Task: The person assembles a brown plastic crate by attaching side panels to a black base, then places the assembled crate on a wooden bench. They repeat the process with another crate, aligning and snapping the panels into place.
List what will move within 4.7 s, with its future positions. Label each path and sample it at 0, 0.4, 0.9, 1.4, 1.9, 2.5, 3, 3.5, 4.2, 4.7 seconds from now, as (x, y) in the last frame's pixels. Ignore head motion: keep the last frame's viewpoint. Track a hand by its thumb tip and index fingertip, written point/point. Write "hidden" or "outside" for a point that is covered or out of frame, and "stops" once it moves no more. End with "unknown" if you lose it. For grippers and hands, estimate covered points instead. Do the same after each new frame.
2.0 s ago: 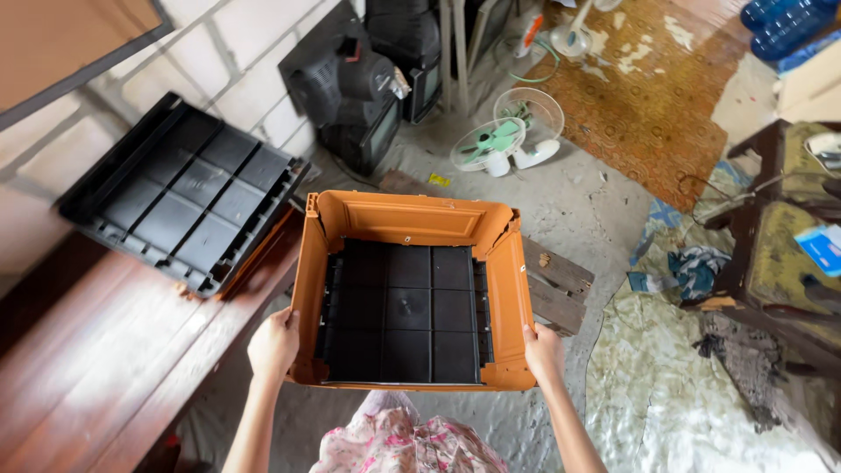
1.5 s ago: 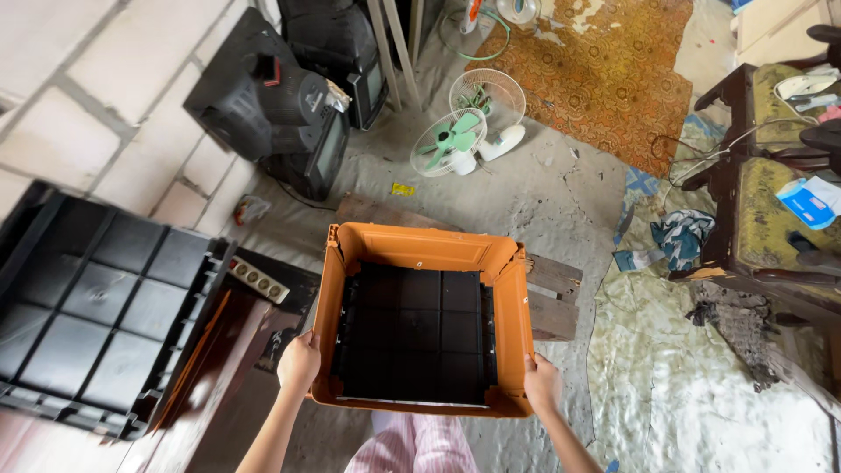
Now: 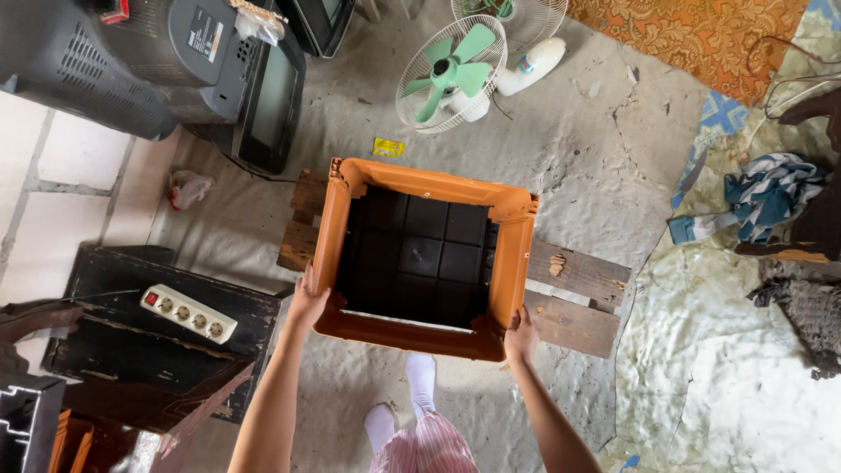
brown plastic crate with black bottom: (423, 260) (325, 208) stops
black ribbed plastic base: (26, 423) (26, 423) (26, 423) (26, 423) (26, 423) (26, 423) (19, 320) (8, 367) outside outside
left hand: (330, 285)/(307, 255) (317, 325)/(287, 287) outside/(198, 446) outside outside outside outside outside outside outside
right hand: (514, 303)/(519, 295) (479, 328)/(511, 300) (398, 428)/(403, 386) outside outside outside outside outside outside outside

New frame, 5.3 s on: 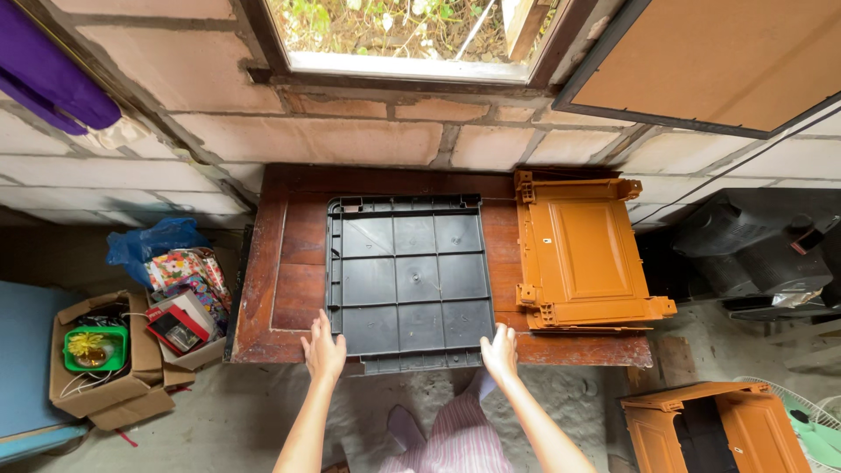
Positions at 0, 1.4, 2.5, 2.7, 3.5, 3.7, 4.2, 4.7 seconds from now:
black ribbed plastic base: (410, 281) (404, 277) (400, 269) (391, 261) (400, 267) (404, 269) (396, 278) (396, 278)
left hand: (341, 333)/(319, 306) (396, 369)/(397, 340) (372, 391)/(379, 371) (343, 365)/(352, 350) (360, 357)/(362, 332) (359, 353)/(364, 330) (382, 360)/(376, 333) (458, 359)/(454, 329)
right hand: (482, 335)/(498, 320) (464, 372)/(461, 347) (473, 357)/(448, 327) (459, 353)/(437, 318) (476, 366)/(469, 332) (476, 371)/(471, 336) (503, 370)/(509, 336) (571, 352)/(588, 322)

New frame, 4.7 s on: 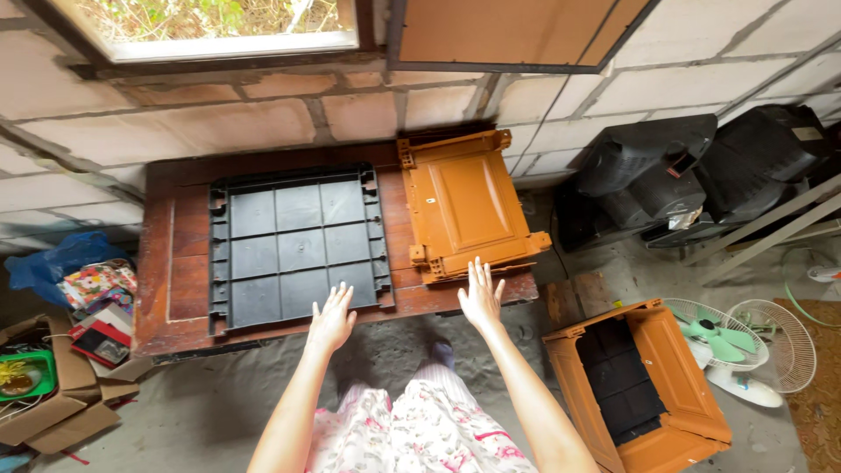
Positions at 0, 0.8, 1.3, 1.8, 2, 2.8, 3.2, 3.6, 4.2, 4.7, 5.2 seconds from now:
brown plastic side panel: (467, 202) (467, 202) (471, 218) (476, 227) (474, 233) (385, 233) (337, 278) (331, 301) (333, 222) (320, 233) (314, 231)
left hand: (354, 313)/(349, 286) (447, 280)/(444, 255) (450, 278)/(448, 262) (444, 305)/(445, 286) (441, 312)/(443, 297) (342, 343)/(346, 316) (276, 322)/(267, 295) (244, 281)/(237, 265) (240, 240)/(235, 230) (236, 257)/(233, 249) (237, 259)/(212, 234)
right hand: (460, 289)/(473, 259) (529, 260)/(547, 230) (529, 247)/(544, 233) (539, 251)/(542, 251) (541, 252)/(544, 253) (469, 258)/(475, 259) (414, 277)/(419, 277) (406, 282)/(409, 279) (417, 198)/(416, 197) (393, 206)/(390, 198) (389, 202)/(403, 169)

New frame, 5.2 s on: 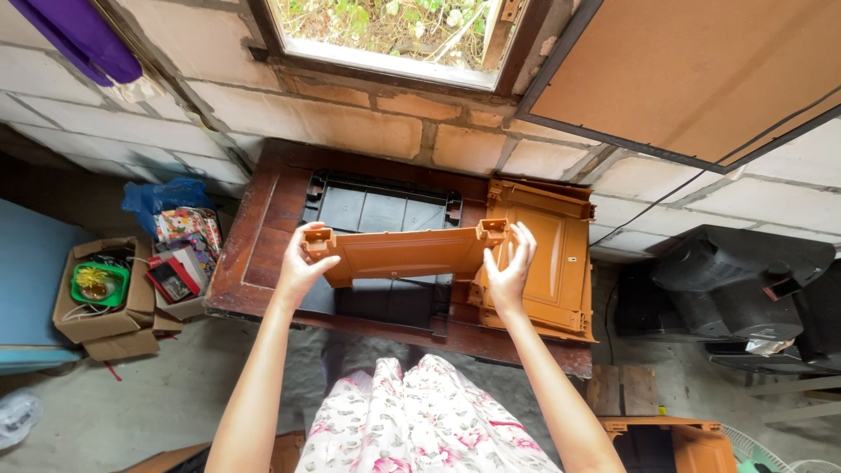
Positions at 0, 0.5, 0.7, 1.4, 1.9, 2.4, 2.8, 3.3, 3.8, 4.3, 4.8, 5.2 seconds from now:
brown plastic side panel: (405, 252) (391, 243) (378, 231) (400, 228) (442, 265) (477, 285) (483, 270) (469, 263) stops
left hand: (336, 258)/(323, 228) (320, 247)/(311, 230) (298, 241)/(288, 223) (287, 239)/(289, 224) (348, 264)/(354, 263) (355, 310)/(351, 285) (335, 323)/(351, 303) (320, 323)/(337, 307) (367, 329)/(365, 301) (428, 356)/(433, 313) stops
right hand: (486, 252)/(512, 227) (463, 250)/(502, 221) (451, 249)/(489, 219) (472, 270)/(476, 268) (515, 273)/(516, 274) (536, 256)/(540, 257) (525, 232)/(531, 236) (506, 209)/(512, 217) (492, 202)/(495, 205) (492, 198)/(498, 200) (495, 221)/(515, 193) (485, 220)/(503, 194)

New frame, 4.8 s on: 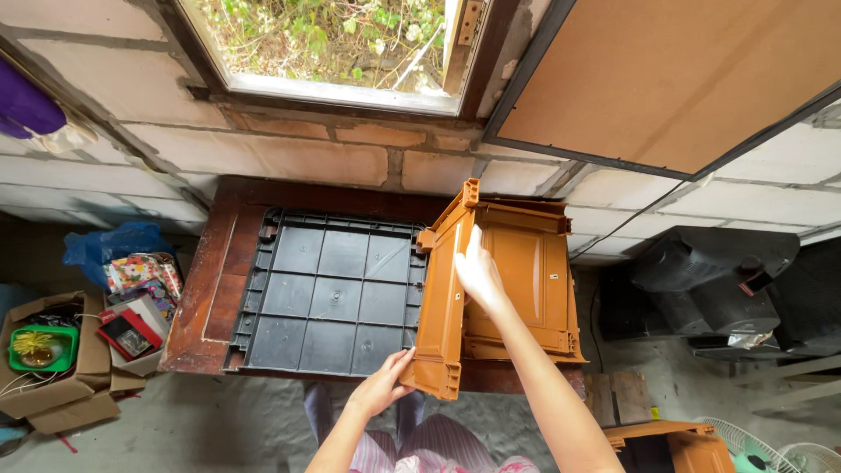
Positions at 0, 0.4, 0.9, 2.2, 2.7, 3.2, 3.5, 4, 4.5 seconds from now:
brown plastic side panel: (443, 292) (439, 294) (435, 295) (435, 296) (441, 300) (452, 299) (442, 292) (441, 276) (434, 265)
left hand: (413, 393)/(413, 350) (413, 395)/(412, 352) (393, 398)/(411, 357) (391, 396)/(396, 358) (383, 393)/(402, 360) (382, 399)/(396, 359) (380, 410)/(399, 368) (389, 408)/(399, 362) (389, 395)/(400, 353)
right hand: (462, 254)/(480, 223) (450, 258)/(467, 227) (446, 266)/(456, 230) (452, 264)/(459, 238) (431, 305)/(469, 267) (449, 361)/(474, 317) (445, 350)/(469, 305) (446, 334)/(463, 289) (439, 320)/(456, 272)

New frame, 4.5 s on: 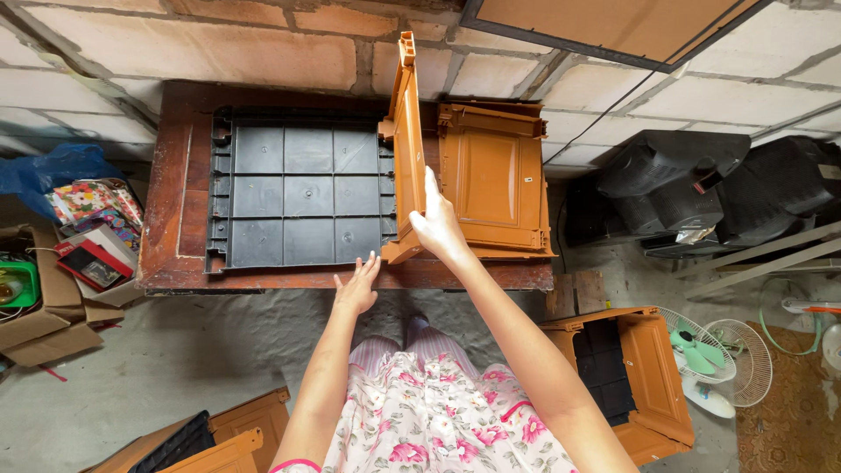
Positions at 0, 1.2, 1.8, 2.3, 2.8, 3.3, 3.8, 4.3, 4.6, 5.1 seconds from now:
black ribbed plastic base: (305, 192) (311, 190) (309, 190) (314, 190) (312, 201) (308, 218) (298, 215) (283, 200) (269, 198) (267, 192)
brown plastic side panel: (407, 152) (408, 156) (406, 156) (409, 155) (415, 180) (408, 192) (399, 202) (364, 235) (343, 240) (317, 250)
left hand: (371, 297)/(378, 258) (373, 297)/(382, 259) (365, 286)/(386, 254) (366, 288)/(387, 254) (362, 308)/(371, 267) (408, 286)/(400, 260) (381, 295)/(375, 281) (301, 306)/(304, 287) (270, 298)/(276, 277) (233, 278)/(230, 255)
right hand: (416, 210)/(431, 158) (414, 222)/(429, 166) (411, 225)/(429, 176) (409, 223)/(429, 173) (391, 237)/(427, 187) (405, 178)/(422, 149) (400, 198)/(433, 157) (408, 174)/(468, 148) (410, 171)/(424, 143) (396, 201)/(418, 191)

